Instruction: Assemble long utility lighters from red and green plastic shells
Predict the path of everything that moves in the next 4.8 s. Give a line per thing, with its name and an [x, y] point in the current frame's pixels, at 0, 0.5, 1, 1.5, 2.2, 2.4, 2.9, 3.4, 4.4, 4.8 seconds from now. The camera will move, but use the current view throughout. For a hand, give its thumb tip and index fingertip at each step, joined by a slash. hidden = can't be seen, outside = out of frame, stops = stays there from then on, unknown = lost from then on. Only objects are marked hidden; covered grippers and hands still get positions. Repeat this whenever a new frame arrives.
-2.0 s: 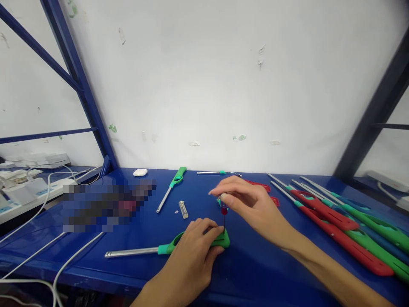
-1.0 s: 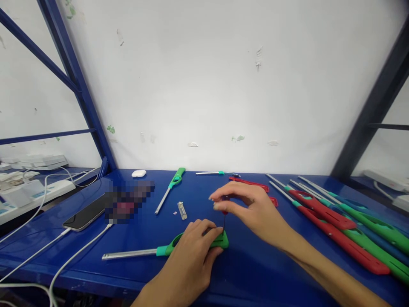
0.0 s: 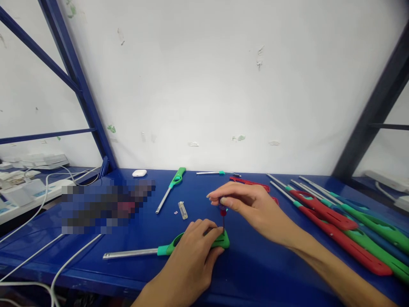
green long utility lighter: [173, 246] [174, 246] [173, 246] [174, 245] [185, 245] [195, 238] [196, 197] [198, 201] [195, 205] [197, 208]
small screwdriver: [224, 214] [225, 216] [224, 215] [229, 205] [230, 219] hidden hidden hidden hidden hidden
left hand: [218, 245]/[230, 234] [219, 246]/[231, 235] [218, 247]/[229, 236] [215, 247]/[228, 234] [186, 248]/[204, 233] [185, 241]/[202, 230] [185, 212]/[197, 200] [194, 202]/[197, 212] [202, 212]/[200, 220] [201, 212]/[201, 231]
right hand: [221, 199]/[210, 200] [217, 205]/[217, 203] [217, 205]/[214, 200] [225, 190]/[228, 186] [211, 229]/[208, 220] [209, 253]/[205, 227] [210, 215]/[199, 194] [213, 199]/[201, 198] [203, 222]/[207, 223] [211, 214]/[204, 232]

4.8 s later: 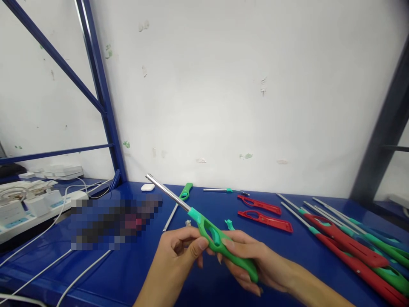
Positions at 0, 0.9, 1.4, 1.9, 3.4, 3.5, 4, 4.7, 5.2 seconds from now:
green long utility lighter: [207, 229] [209, 237] [206, 248] [210, 239] [211, 226] [210, 226] [211, 226] [210, 224] [208, 229]
left hand: [213, 235]/[211, 256] [196, 221]/[200, 219] [198, 237]/[206, 241] [200, 225]/[204, 221] [206, 224]/[206, 238] [205, 222]/[207, 236] [206, 222]/[207, 237] [202, 222]/[203, 217] [150, 200]/[147, 180]
right hand: [222, 238]/[214, 257] [229, 238]/[223, 265] [233, 279]/[235, 286] [226, 246]/[216, 268] [216, 232]/[209, 209] [215, 233]/[209, 210] [216, 236]/[209, 210] [215, 232]/[209, 208] [217, 233]/[206, 211]

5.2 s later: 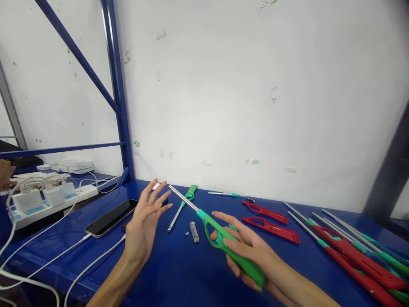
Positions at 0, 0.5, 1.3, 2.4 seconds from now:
right hand: [224, 235]/[213, 213] [225, 235]/[214, 212] [225, 233]/[214, 212] [225, 226]/[220, 206]

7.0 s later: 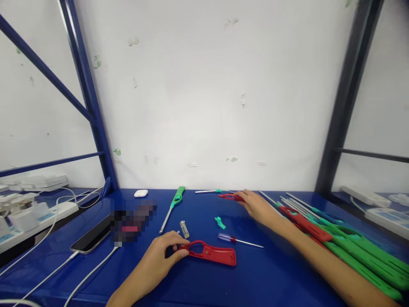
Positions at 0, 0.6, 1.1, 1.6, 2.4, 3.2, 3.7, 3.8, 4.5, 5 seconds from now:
red plastic shell half: [210, 253] [211, 262] stops
red plastic shell half: [234, 198] [204, 240] [205, 235] [211, 236] [212, 237] [208, 239] stops
clear gas cartridge: [184, 229] [184, 229] [184, 229] [184, 229] [184, 229] [182, 234] [180, 237] [180, 238] [215, 251] [220, 224]
tiny white plastic part: [178, 232] [178, 232] [178, 232] [178, 232] [178, 232] [178, 232] [178, 232] [178, 232] [178, 232] [178, 240]
left hand: [190, 248]/[194, 245] [187, 242]/[191, 236] [183, 239]/[187, 230] [171, 233]/[178, 221] [174, 238]/[180, 242] [178, 239]/[187, 234] [180, 241]/[184, 238] [180, 241]/[184, 237] [212, 267]/[219, 238] [176, 240]/[180, 237]
right hand: [241, 201]/[235, 198] [212, 247]/[201, 239] [214, 242]/[205, 227] [215, 238]/[209, 228] [214, 242]/[211, 234] [215, 238]/[213, 239] [215, 239]/[214, 242] [216, 240]/[214, 242] [209, 248]/[209, 259] [216, 222]/[221, 234]

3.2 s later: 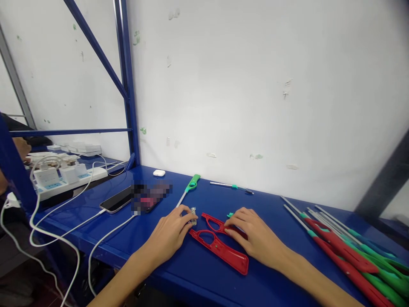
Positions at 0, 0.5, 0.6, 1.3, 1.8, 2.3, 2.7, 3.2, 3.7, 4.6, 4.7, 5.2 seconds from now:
clear gas cartridge: [193, 217] [191, 220] [191, 220] [227, 241] [236, 217] [232, 219] [227, 231] [227, 235] [226, 236] [224, 243] [225, 243] [254, 209]
tiny white plastic part: [190, 216] [190, 216] [190, 216] [190, 216] [190, 222] [194, 218] [212, 227] [216, 233] [214, 233] [216, 245] [217, 244] hidden
left hand: [190, 221]/[198, 218] [191, 222]/[196, 222] [192, 223]/[196, 221] [224, 256]/[236, 230] [188, 221]/[191, 220] [195, 212]/[194, 219] [213, 225]/[213, 227] [217, 228]/[216, 234] [215, 229]/[211, 231] [215, 238]/[194, 251] [217, 238]/[195, 248] [201, 218]/[196, 221]
right hand: [228, 229]/[225, 230] [228, 231]/[226, 233] [229, 231]/[225, 233] [224, 237]/[221, 247] [234, 213]/[236, 227] [229, 222]/[228, 230] [224, 235]/[222, 237] [225, 240]/[220, 239] [225, 241]/[220, 239] [228, 246]/[221, 239] [228, 244]/[221, 238] [252, 207]/[254, 207]

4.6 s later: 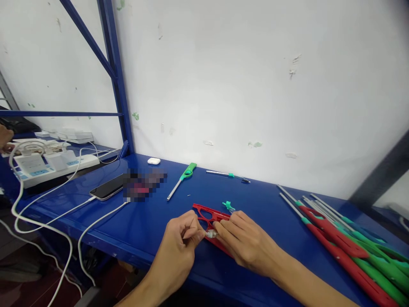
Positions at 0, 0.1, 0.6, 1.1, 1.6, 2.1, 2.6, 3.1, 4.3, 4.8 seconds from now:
red plastic shell half: [217, 244] [217, 244] [217, 244] [217, 244] [217, 244] [217, 244] [217, 244] [217, 244] [217, 244] [210, 236]
clear gas cartridge: [214, 233] [215, 233] [249, 198] stops
metal nozzle tube with teal collar: [229, 175] [229, 175] [229, 175] [228, 174] [234, 170] [196, 205] [195, 209] [187, 214] [183, 206] [183, 205]
left hand: [206, 226]/[183, 240] [208, 227]/[185, 237] [194, 207]/[188, 210] [191, 209]/[191, 210] [186, 206]/[191, 207] [189, 209]/[200, 204] [193, 210]/[204, 200] [194, 215]/[203, 210] [181, 205]/[194, 204] [180, 205]/[192, 205]
right hand: [220, 234]/[213, 227] [220, 233]/[213, 226] [247, 196]/[250, 196] [229, 180]/[228, 173] [239, 174]/[236, 171] [214, 205]/[206, 201] [207, 211]/[204, 200] [208, 214]/[202, 209] [206, 210]/[200, 201] [195, 237]/[213, 226]

